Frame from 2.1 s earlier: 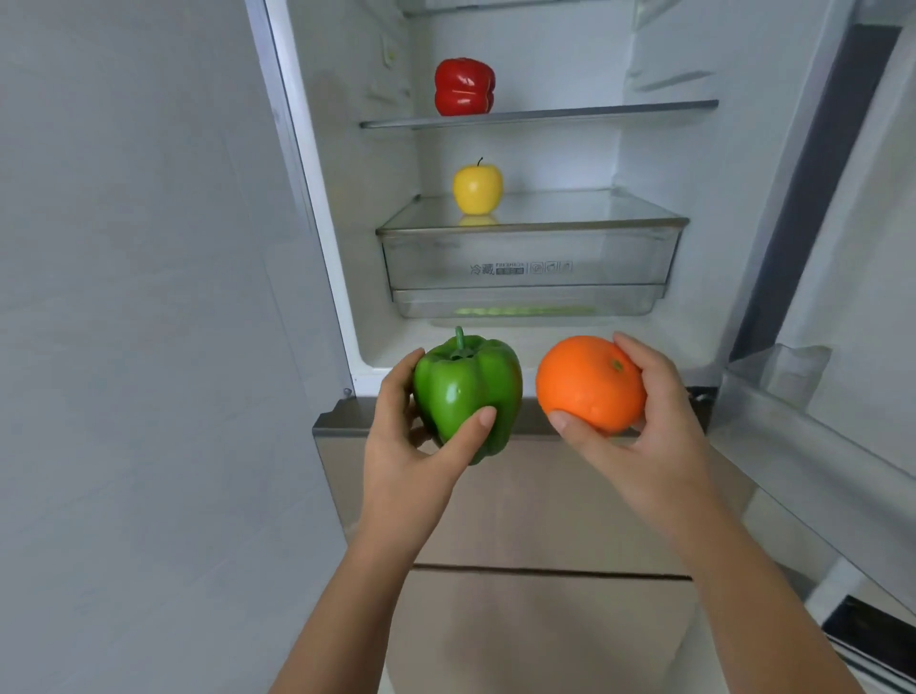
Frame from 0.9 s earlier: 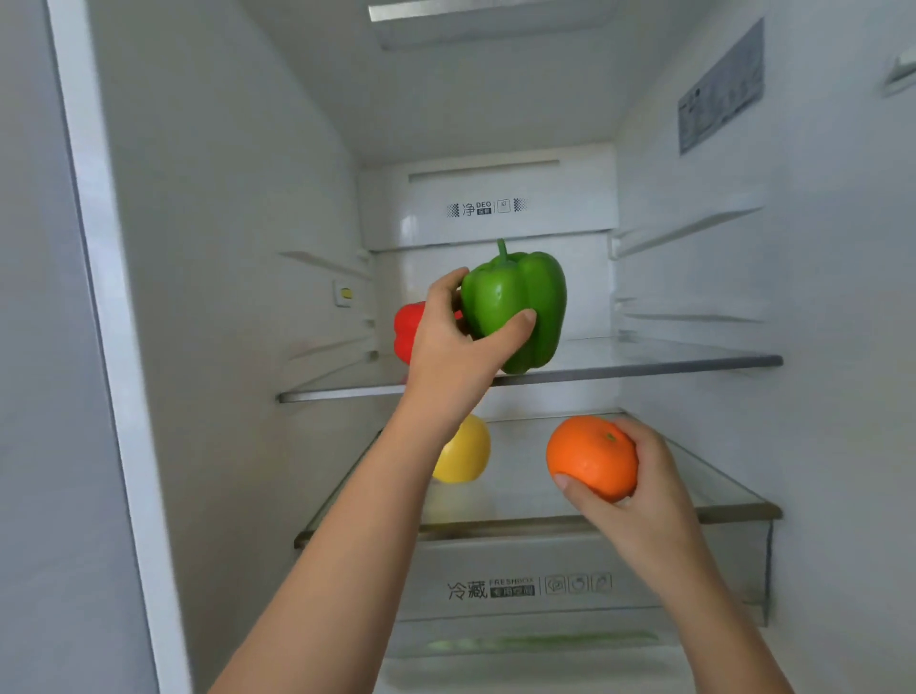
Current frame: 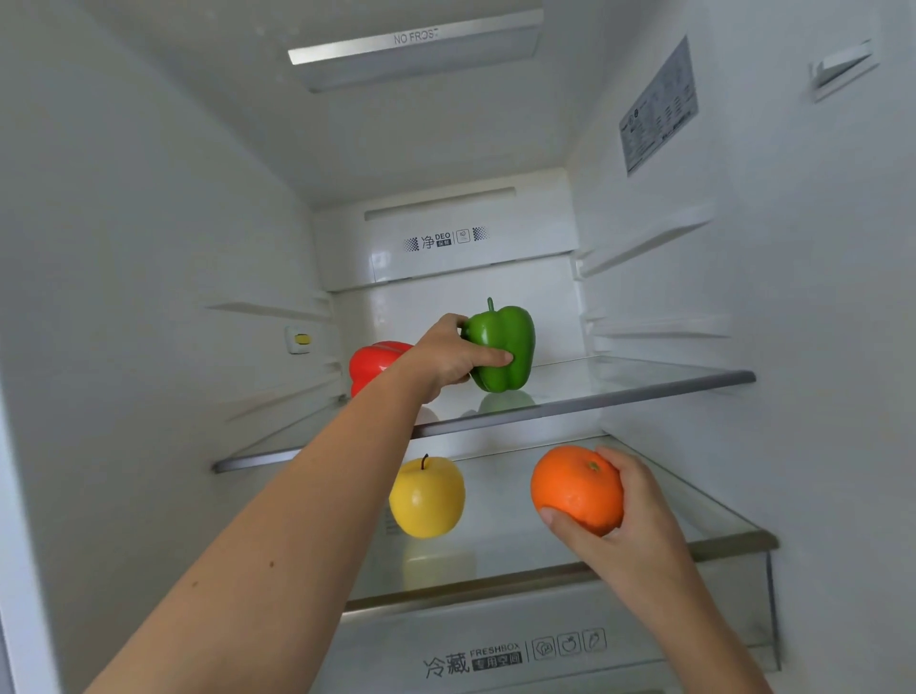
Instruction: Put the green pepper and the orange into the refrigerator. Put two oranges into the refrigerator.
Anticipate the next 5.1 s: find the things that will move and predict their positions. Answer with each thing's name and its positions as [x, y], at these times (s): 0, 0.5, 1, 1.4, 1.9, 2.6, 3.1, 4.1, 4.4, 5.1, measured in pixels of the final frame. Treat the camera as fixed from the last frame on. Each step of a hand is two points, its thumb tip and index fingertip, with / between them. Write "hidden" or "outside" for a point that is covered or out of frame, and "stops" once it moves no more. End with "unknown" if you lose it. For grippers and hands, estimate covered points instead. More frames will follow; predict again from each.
small flattened orange: [578, 489] [566, 494] [518, 494] [513, 491] [516, 494] [509, 508] [509, 508] hidden hidden hidden
left hand: [510, 360]/[477, 328] [501, 358]/[446, 308] [402, 549]/[400, 500] [387, 646]/[384, 606] [388, 661]/[384, 613] outside outside unknown
right hand: [540, 511]/[591, 441] [528, 517]/[576, 442] [486, 522]/[524, 449] [486, 521]/[512, 453] [488, 517]/[517, 445] outside unknown

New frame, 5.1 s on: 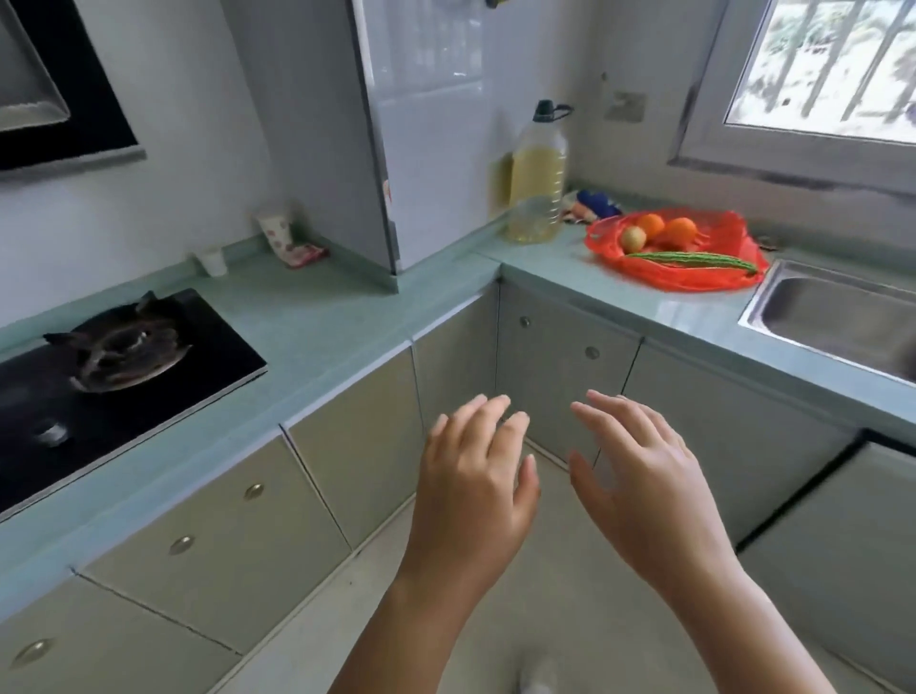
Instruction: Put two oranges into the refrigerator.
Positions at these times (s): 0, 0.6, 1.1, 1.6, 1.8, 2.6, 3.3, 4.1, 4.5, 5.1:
round orange: [650, 226] [650, 226] [650, 226] [650, 226] [650, 226] [653, 224] [656, 233] [662, 222] [678, 202] [671, 196]
round orange: [680, 232] [680, 232] [680, 232] [680, 232] [680, 232] [682, 230] [685, 239] [692, 237] [711, 214] [711, 208]
left hand: [524, 449]/[518, 414] [624, 274]/[619, 262] [617, 214]/[617, 210] [637, 199]/[641, 198] [651, 194]/[654, 194] [657, 217]/[656, 210] [666, 230]/[666, 214] [672, 221]/[670, 202] [686, 204]/[687, 179] [670, 190]/[687, 179]
right hand: [574, 449]/[576, 409] [666, 269]/[670, 262] [649, 217]/[659, 208] [665, 205]/[676, 199] [677, 206]/[687, 200] [682, 219]/[692, 213] [679, 228]/[695, 221] [683, 230]/[704, 220] [698, 211]/[725, 195] [688, 198]/[727, 190]

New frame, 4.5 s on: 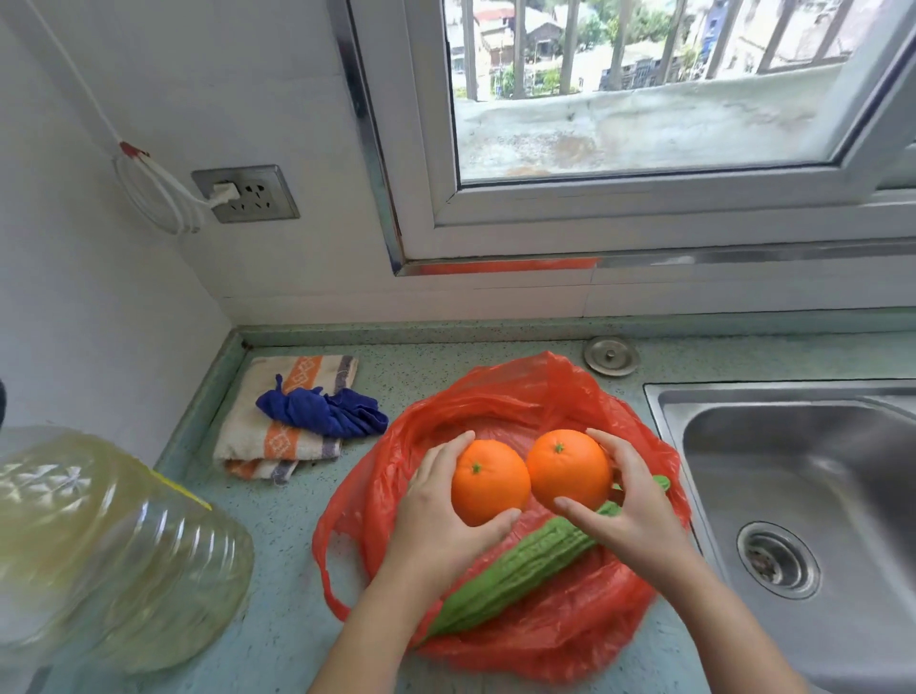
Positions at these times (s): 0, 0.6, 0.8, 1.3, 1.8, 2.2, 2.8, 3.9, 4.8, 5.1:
round orange: [490, 482] outside outside hidden hidden hidden hidden hidden hidden hidden
round orange: [568, 471] outside outside hidden hidden hidden hidden hidden hidden hidden
left hand: [518, 512]/[483, 428] outside/[547, 648] outside unknown
right hand: [549, 503]/[580, 429] outside outside unknown

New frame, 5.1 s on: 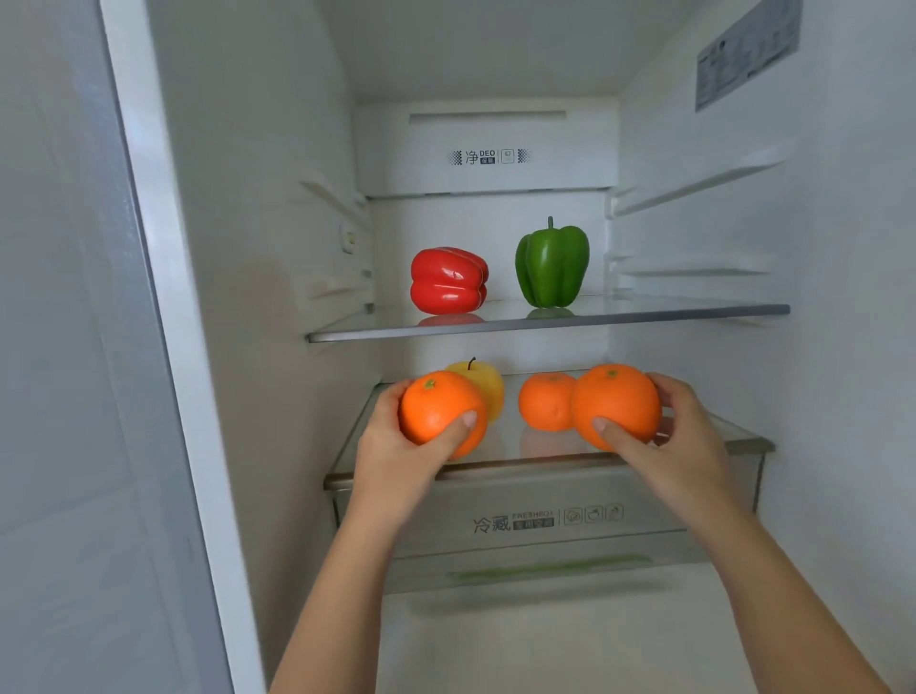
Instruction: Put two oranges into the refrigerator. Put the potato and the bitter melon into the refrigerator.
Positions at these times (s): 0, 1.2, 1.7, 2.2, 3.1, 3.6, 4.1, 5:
round orange: [442, 414] [417, 401] [416, 401] [417, 400] [415, 416] [415, 416] hidden hidden
round orange: [615, 406] [602, 381] [608, 381] [609, 382] [600, 430] hidden hidden hidden
left hand: [471, 410]/[422, 372] [437, 406]/[398, 358] [433, 400]/[394, 354] [434, 403]/[391, 357] [391, 684]/[375, 597] unknown
right hand: [592, 419]/[635, 367] [594, 394]/[614, 350] [598, 393]/[623, 348] [602, 390]/[630, 344] [483, 649]/[484, 580] unknown

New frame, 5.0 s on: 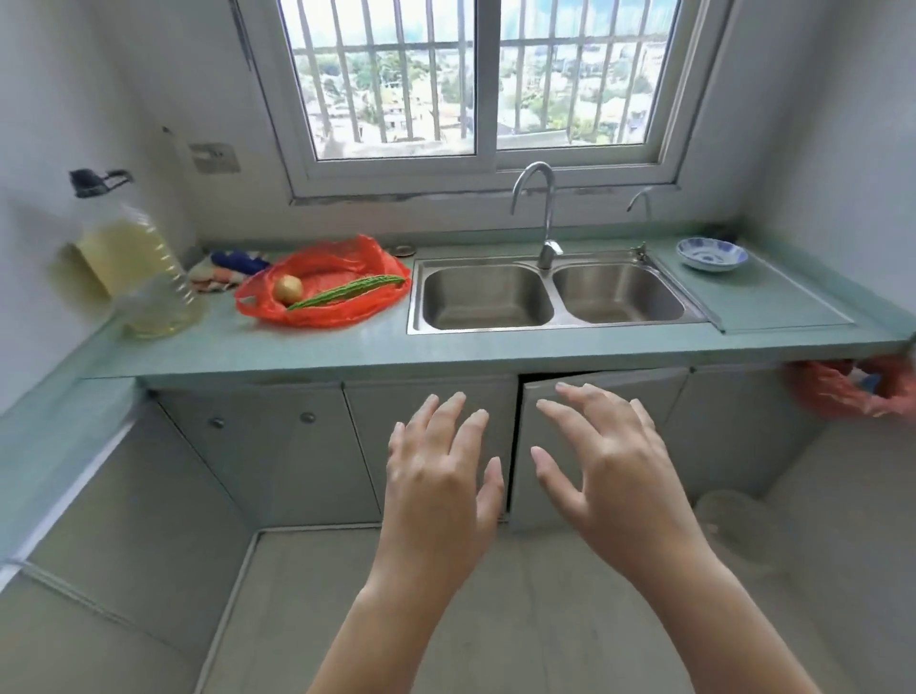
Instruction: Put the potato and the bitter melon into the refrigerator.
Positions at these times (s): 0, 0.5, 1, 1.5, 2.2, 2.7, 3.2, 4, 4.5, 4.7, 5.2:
potato: [288, 289] [288, 289] [288, 289] [288, 289] [288, 287] [293, 293] [290, 286] [274, 252] [287, 231] [286, 229] [314, 249]
green bitter melon: [348, 291] [348, 291] [348, 291] [348, 291] [345, 291] [346, 292] [348, 298] [348, 272] [349, 243] [349, 241] [366, 256]
left hand: [491, 460]/[476, 420] [383, 331]/[369, 319] [294, 289]/[289, 285] [275, 271]/[269, 265] [294, 282]/[284, 275] [300, 284]/[282, 274] [299, 276]/[276, 266] [288, 238]/[259, 231] [292, 220]/[276, 211] [285, 220]/[278, 208] [301, 242]/[312, 230]
right hand: [540, 448]/[545, 409] [415, 309]/[417, 293] [322, 277]/[325, 265] [304, 262]/[307, 255] [326, 292]/[324, 283] [323, 290]/[321, 285] [329, 300]/[321, 291] [330, 274]/[328, 259] [331, 242]/[338, 229] [326, 236]/[334, 220] [337, 238]/[352, 226]

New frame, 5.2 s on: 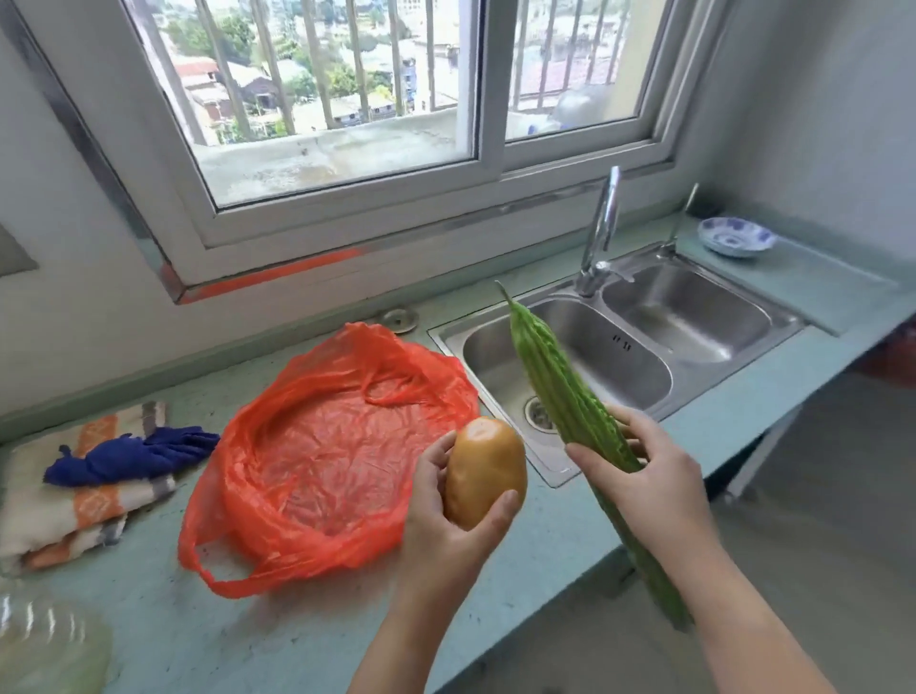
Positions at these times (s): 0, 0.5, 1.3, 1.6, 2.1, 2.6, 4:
potato: [485, 472] outside hidden hidden hidden hidden hidden
green bitter melon: [601, 451] outside hidden hidden hidden hidden hidden
left hand: [521, 504]/[470, 436] outside unknown
right hand: [564, 449]/[587, 411] outside unknown

